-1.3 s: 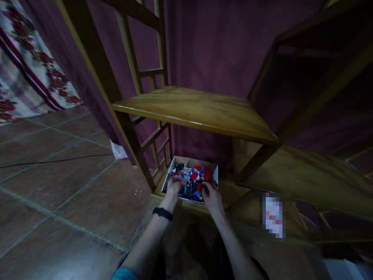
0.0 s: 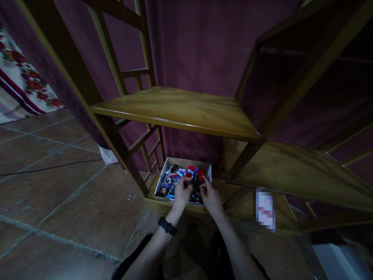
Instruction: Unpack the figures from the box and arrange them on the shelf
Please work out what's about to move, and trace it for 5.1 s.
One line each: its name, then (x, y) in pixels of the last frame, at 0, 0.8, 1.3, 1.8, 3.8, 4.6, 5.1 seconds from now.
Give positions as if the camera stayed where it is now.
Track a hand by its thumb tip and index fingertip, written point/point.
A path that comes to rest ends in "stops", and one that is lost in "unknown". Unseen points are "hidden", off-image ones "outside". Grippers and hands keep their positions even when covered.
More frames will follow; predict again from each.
green action figure: (195, 182) (176, 169) (198, 176) stops
left hand: (191, 185)/(191, 181) (170, 172)/(169, 169) (184, 176)/(184, 169) (165, 186)/(160, 178) (151, 256)/(152, 240) (197, 269)/(200, 265) outside/(207, 275)
right hand: (203, 188)/(202, 176) (202, 191)/(197, 187) (209, 188)/(205, 183) (214, 197)/(211, 191) (253, 267)/(245, 262) outside/(252, 261) outside/(254, 261)

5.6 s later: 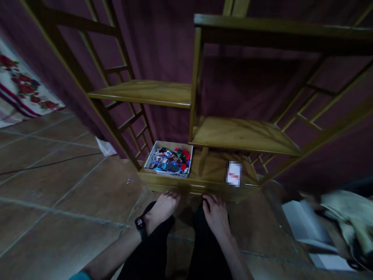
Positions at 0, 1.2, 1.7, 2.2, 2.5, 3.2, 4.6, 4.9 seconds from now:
green action figure: (179, 156) (182, 157) (179, 157) (180, 157) (182, 156) (178, 153) (171, 168) (174, 170)
right hand: (206, 202)/(203, 197) (180, 167)/(178, 164) (181, 161)/(180, 158) (182, 161)/(181, 156) (179, 159)/(179, 157) (178, 157)/(180, 151) (172, 177)/(173, 166) (174, 184)/(174, 173)

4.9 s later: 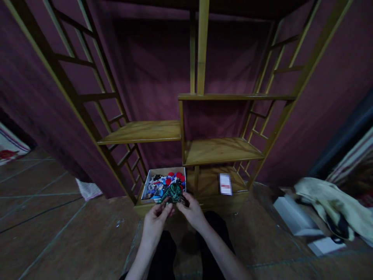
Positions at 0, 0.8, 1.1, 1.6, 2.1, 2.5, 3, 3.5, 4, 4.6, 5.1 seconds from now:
green action figure: (174, 194) (214, 138) (204, 158) (185, 187) (174, 199) (177, 204) (178, 202) (183, 203) (186, 203) (179, 202) (178, 200)
left hand: (173, 206)/(170, 200) (214, 156)/(204, 147) (196, 172)/(196, 165) (178, 208)/(175, 195) (173, 219)/(169, 205) (174, 216)/(175, 211) (177, 217)/(176, 207) (174, 223)/(179, 208) (177, 223)/(182, 208) (180, 218)/(180, 207) (175, 211)/(174, 205)
right hand: (179, 204)/(177, 195) (217, 157)/(215, 142) (208, 173)/(203, 163) (186, 203)/(183, 199) (177, 212)/(175, 206) (183, 210)/(182, 203) (184, 212)/(183, 203) (186, 210)/(183, 201) (186, 209)/(184, 200) (187, 208)/(186, 202) (185, 206)/(183, 202)

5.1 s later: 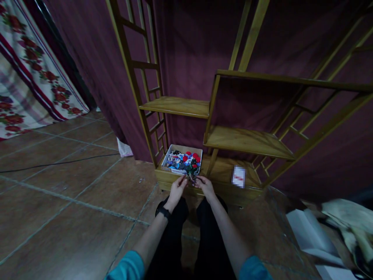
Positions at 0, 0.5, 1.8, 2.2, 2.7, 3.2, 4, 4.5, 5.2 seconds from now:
right hand: (196, 180)/(196, 177) (194, 181)/(192, 181) (189, 187)/(189, 182) (194, 182)/(192, 179) (202, 177)/(197, 180) (201, 179)/(197, 183) (202, 177)/(196, 186) (197, 183)/(196, 178) (199, 183)/(199, 178)

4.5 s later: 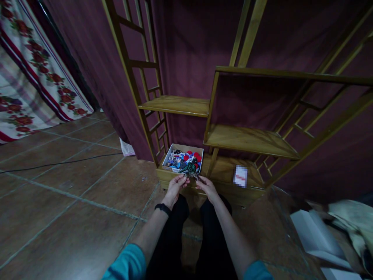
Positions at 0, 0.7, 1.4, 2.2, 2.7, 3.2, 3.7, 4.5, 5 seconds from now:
green action figure: (191, 170) (195, 172) (194, 173) (195, 176) (200, 178) (202, 182) (202, 180) (202, 178) (207, 180)
left hand: (187, 179)/(186, 177) (191, 183)/(189, 178) (193, 184)/(191, 181) (194, 189)/(190, 185) (196, 191)/(196, 186) (198, 194)/(197, 187) (202, 196)/(201, 185) (203, 192)/(204, 185) (204, 193)/(200, 181)
right hand: (197, 182)/(196, 177) (199, 182)/(199, 177) (201, 181)/(201, 181) (201, 188)/(201, 185) (205, 190)/(203, 185) (211, 196)/(210, 188) (216, 200)/(213, 187) (217, 199)/(219, 185) (218, 197)/(219, 185)

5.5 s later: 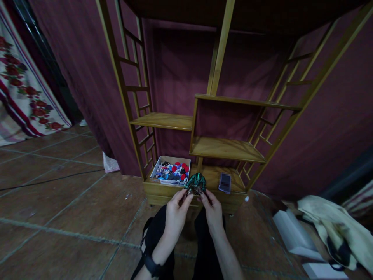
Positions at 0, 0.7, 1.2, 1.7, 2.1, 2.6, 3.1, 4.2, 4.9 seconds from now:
green action figure: (196, 184) (203, 180) (213, 159) (209, 163) (202, 176) (203, 189) (201, 192) (188, 183) (191, 183)
left hand: (193, 198)/(191, 191) (197, 194)/(196, 191) (209, 175)/(205, 166) (206, 176)/(204, 169) (199, 189)/(196, 185) (195, 199)/(198, 193) (190, 201)/(196, 193) (186, 192)/(183, 191) (189, 194)/(187, 193)
right hand: (204, 195)/(202, 189) (209, 192)/(211, 185) (223, 176)/(224, 170) (220, 179)/(220, 174) (207, 189)/(210, 185) (200, 195)/(201, 190) (198, 195)/(197, 190) (193, 193)/(194, 191) (196, 192)/(197, 188)

